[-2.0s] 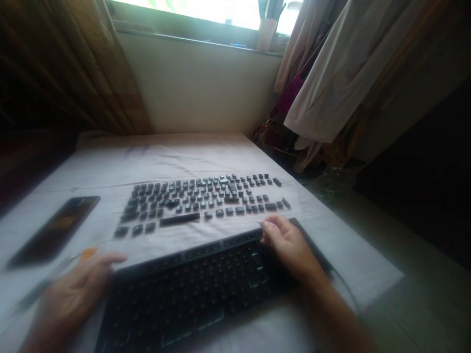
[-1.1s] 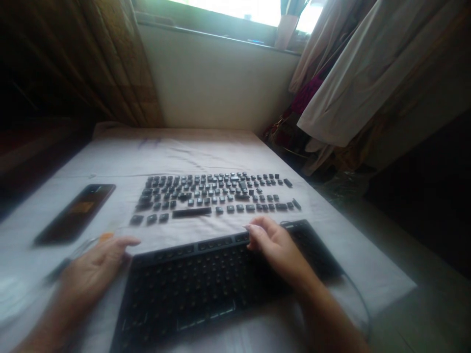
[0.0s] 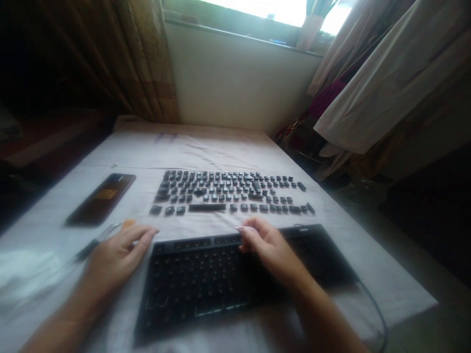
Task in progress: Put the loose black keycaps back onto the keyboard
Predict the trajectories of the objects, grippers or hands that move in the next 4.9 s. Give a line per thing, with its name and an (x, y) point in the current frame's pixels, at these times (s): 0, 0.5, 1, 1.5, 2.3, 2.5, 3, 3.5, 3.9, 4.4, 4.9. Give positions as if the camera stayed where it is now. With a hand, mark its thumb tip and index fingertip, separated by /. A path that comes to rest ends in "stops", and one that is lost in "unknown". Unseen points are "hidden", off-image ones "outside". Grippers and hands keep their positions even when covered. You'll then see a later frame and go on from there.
small white cleaning swab: (240, 229) (230, 231) (217, 234) (213, 234) (210, 236) (204, 237) (184, 257) (164, 269) hidden hidden hidden
left hand: (151, 234)/(153, 232) (152, 233)/(154, 230) (151, 234)/(154, 232) (151, 236)/(156, 235) (151, 236)/(156, 238) (151, 237)/(156, 238) (151, 238)/(157, 239) (152, 246)/(160, 247) stops
right hand: (239, 225)/(242, 236) (228, 228)/(231, 238) (214, 230)/(219, 240) (212, 231)/(215, 242) (206, 233)/(211, 243) (199, 234)/(205, 244) (186, 257)/(187, 263) (171, 269)/(166, 278) (166, 274)/(162, 289) (165, 271)/(163, 287) (164, 271)/(160, 287)

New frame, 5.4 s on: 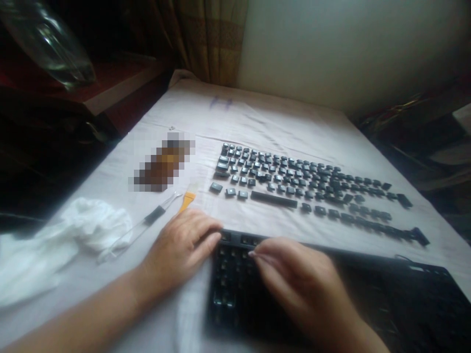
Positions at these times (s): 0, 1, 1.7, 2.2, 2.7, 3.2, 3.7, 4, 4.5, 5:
small white cleaning swab: (252, 254) (239, 266) hidden hidden hidden (264, 260) (261, 263) (252, 270) stops
right hand: (267, 254)/(257, 262) (252, 266)/(249, 285) (250, 266)/(248, 287) (251, 266)/(247, 286) (250, 265)/(245, 283) (281, 261)/(271, 267) (272, 265)/(267, 277) (265, 270)/(260, 287) (261, 268)/(256, 284) (261, 268)/(256, 285)

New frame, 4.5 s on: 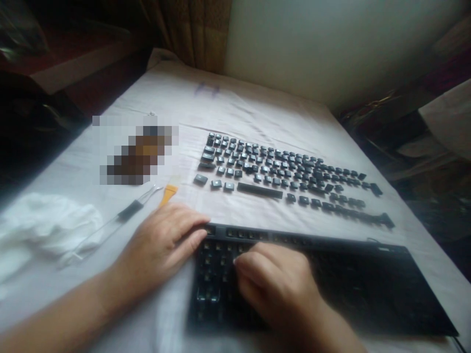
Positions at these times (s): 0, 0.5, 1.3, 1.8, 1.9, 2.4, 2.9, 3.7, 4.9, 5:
small white cleaning swab: (235, 262) (235, 262) (234, 262) (266, 246) (265, 251) (259, 261) (250, 265) (247, 263) (277, 250) (275, 252)
right hand: (246, 260)/(241, 277) (246, 260)/(241, 278) (247, 262)/(242, 278) (280, 247)/(273, 258) (281, 251)/(272, 261) (272, 260)/(265, 275) (264, 264)/(258, 278) (261, 261)/(256, 278) (292, 250)/(282, 257) (289, 253)/(280, 261)

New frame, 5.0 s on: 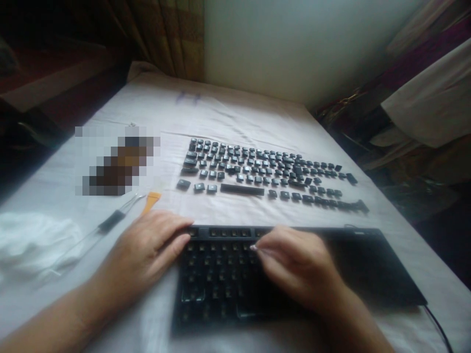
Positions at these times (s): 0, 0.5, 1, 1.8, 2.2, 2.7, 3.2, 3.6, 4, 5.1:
small white cleaning swab: (254, 247) (245, 259) (241, 258) (241, 258) (241, 259) (290, 232) (274, 250) (266, 257) (255, 259) (253, 260)
right hand: (266, 246)/(258, 255) (258, 255)/(255, 270) (253, 256)/(250, 270) (253, 256)/(250, 270) (252, 257)/(249, 272) (295, 232)/(294, 239) (286, 250)/(280, 259) (276, 254)/(276, 268) (267, 257)/(266, 271) (264, 256)/(263, 271)

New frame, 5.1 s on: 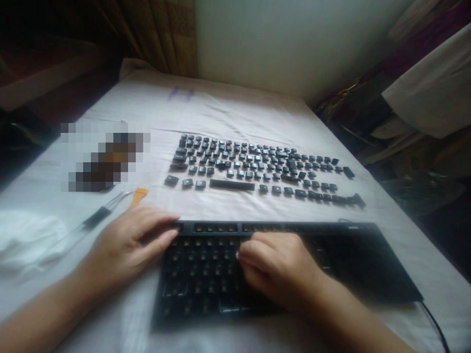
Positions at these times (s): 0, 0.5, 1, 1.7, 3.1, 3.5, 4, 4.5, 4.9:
small white cleaning swab: (238, 255) (279, 224) (259, 249) (248, 252) (247, 252) (272, 234) (267, 249) (259, 252) (259, 254)
right hand: (248, 251)/(247, 267) (289, 222)/(280, 226) (268, 247)/(262, 252) (260, 250)/(258, 264) (259, 249)/(258, 265) (281, 233)/(275, 240) (276, 247)/(273, 253) (271, 251)/(268, 260) (272, 253)/(268, 262)

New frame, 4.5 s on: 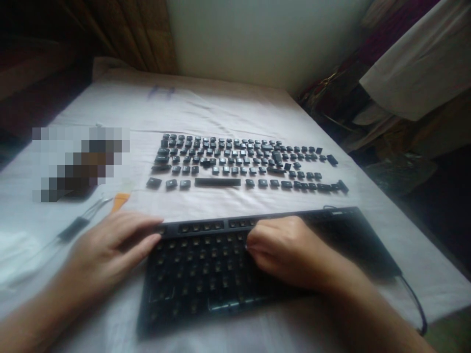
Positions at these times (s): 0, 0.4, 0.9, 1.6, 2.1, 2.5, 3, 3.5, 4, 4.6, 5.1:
small white cleaning swab: (247, 247) (246, 249) (247, 249) (246, 247) (245, 248) (250, 244) (262, 242) (258, 245) stops
right hand: (258, 244)/(255, 254) (259, 247)/(256, 256) (260, 247)/(256, 255) (257, 246)/(254, 255) (258, 247)/(253, 253) (261, 242)/(257, 249) (274, 239)/(267, 245) (270, 245)/(264, 250) (269, 247)/(267, 254) (269, 246)/(265, 252) (268, 245)/(263, 250)

